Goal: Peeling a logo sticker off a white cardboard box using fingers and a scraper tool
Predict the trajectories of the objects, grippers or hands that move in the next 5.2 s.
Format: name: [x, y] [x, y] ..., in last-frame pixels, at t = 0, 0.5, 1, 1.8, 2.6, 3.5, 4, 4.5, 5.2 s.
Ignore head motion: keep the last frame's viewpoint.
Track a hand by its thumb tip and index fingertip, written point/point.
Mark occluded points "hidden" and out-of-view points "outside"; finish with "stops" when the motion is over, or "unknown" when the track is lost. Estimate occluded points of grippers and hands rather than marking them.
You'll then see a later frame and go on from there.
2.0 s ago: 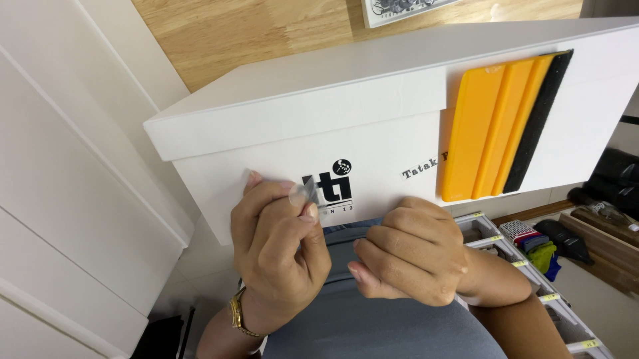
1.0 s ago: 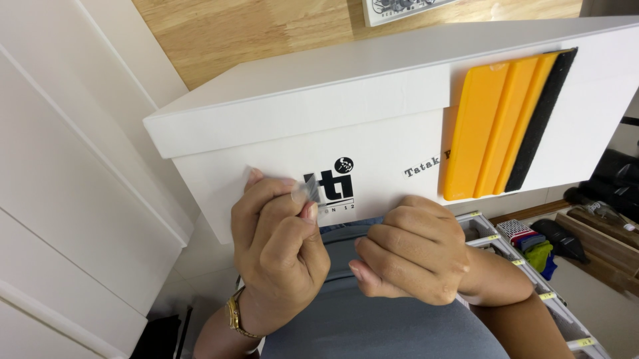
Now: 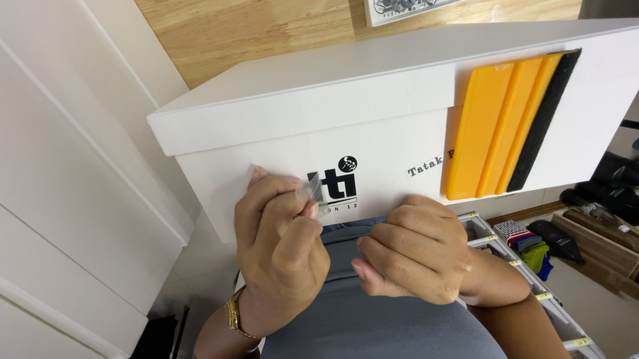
clear transfer film: [310, 191] [310, 192] [309, 192] [308, 194] [308, 194] [308, 202] [308, 205] [312, 210] [299, 219]
white cardboard box with lid: [393, 132] [393, 132] [393, 132] [393, 132] [394, 131] [396, 131] [397, 133] [400, 133] [328, 166]
left hand: [301, 210]/[310, 225] [295, 208]/[313, 228] [294, 210]/[308, 232] [296, 214]/[299, 239] [295, 215]/[292, 246] [299, 222]/[281, 252] [303, 225]/[286, 250] [313, 234]/[293, 259] [308, 245]/[285, 288]
right hand: [352, 261]/[363, 247] [353, 260]/[364, 247] [352, 262]/[364, 247] [352, 259]/[363, 247] [353, 261]/[364, 247] [353, 262]/[364, 247] [353, 260]/[364, 246] [355, 262]/[366, 248] [293, 231]/[310, 197]

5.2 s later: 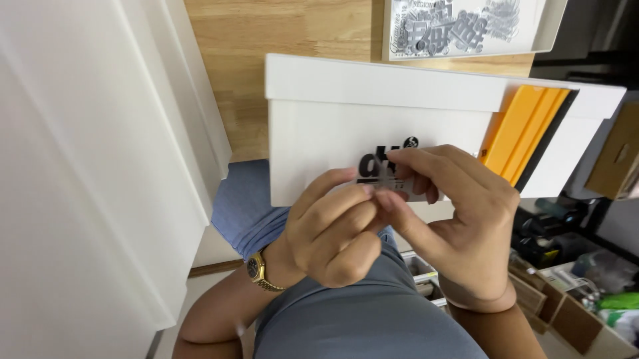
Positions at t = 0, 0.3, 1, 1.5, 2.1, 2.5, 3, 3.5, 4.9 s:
clear transfer film: [384, 177] [380, 178] [376, 186] [376, 185] [373, 186] stops
white cardboard box with lid: [424, 130] [391, 132] [383, 130] [382, 130] stops
left hand: [386, 202]/[366, 238] [375, 227]/[348, 244] [363, 210]/[352, 183] stops
right hand: [381, 185]/[390, 162] [368, 174]/[374, 171] [387, 162]/[385, 164] [385, 164]/[383, 167] [379, 170]/[384, 170] [379, 174]/[383, 174] [375, 181]/[377, 183] stops

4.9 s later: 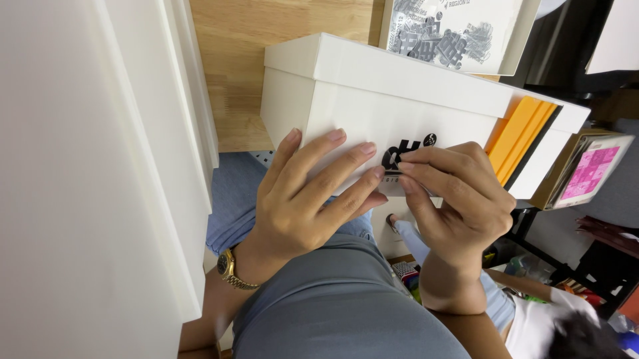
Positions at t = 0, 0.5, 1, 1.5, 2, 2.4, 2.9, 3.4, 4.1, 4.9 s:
white cardboard box with lid: [413, 117] [413, 118] [411, 117] [408, 116] [408, 116] [409, 117] [408, 117] [408, 117] [402, 119] [399, 121]
left hand: [388, 196]/[379, 169] [388, 195]/[378, 170] [388, 197]/[369, 175] stops
right hand: [403, 169]/[404, 170] [402, 181]/[403, 179] [407, 183]/[408, 181] [408, 183]/[410, 182] [409, 185]/[409, 185] [410, 187]/[409, 187] [410, 188]/[409, 187] [411, 190]/[410, 187] [417, 192]/[417, 178] [415, 178]/[416, 169]

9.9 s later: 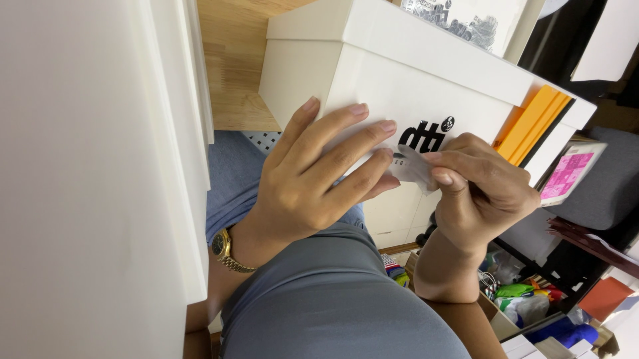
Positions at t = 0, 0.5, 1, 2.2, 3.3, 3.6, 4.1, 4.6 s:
clear transfer film: [415, 169] [416, 169] [416, 168] [413, 173] [408, 177] [407, 177] [421, 191] [415, 191]
left hand: [404, 178]/[382, 154] [404, 176]/[382, 155] [404, 176]/[382, 155] [405, 176]/[384, 155] [403, 177]/[383, 154] [403, 175]/[383, 155] [410, 141]/[401, 164] [406, 134]/[394, 167]
right hand: [436, 169]/[430, 159] [436, 171]/[429, 159] [438, 172]/[429, 161] [436, 177]/[427, 169] [431, 187]/[420, 186] [429, 186]/[418, 188] [427, 190]/[419, 192] [427, 193]/[417, 189]

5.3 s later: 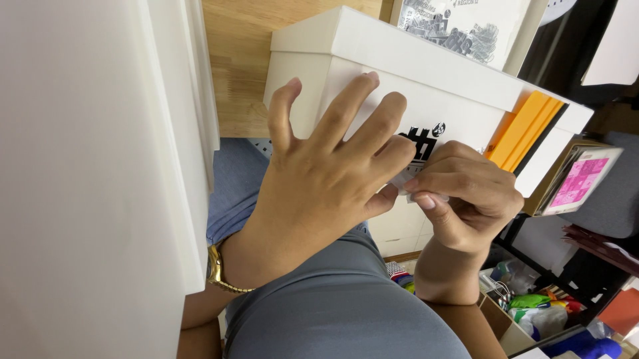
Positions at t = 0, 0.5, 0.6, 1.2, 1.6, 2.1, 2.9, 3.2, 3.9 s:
left hand: [395, 153]/[383, 150] [387, 139]/[385, 148] [386, 149]/[387, 143] [385, 141]/[381, 153] [387, 150]/[378, 156] [386, 151]/[376, 157] [388, 158]/[375, 158] stops
right hand: [419, 193]/[410, 190] [426, 187]/[415, 181] [427, 187]/[418, 181] [431, 185]/[421, 178] stops

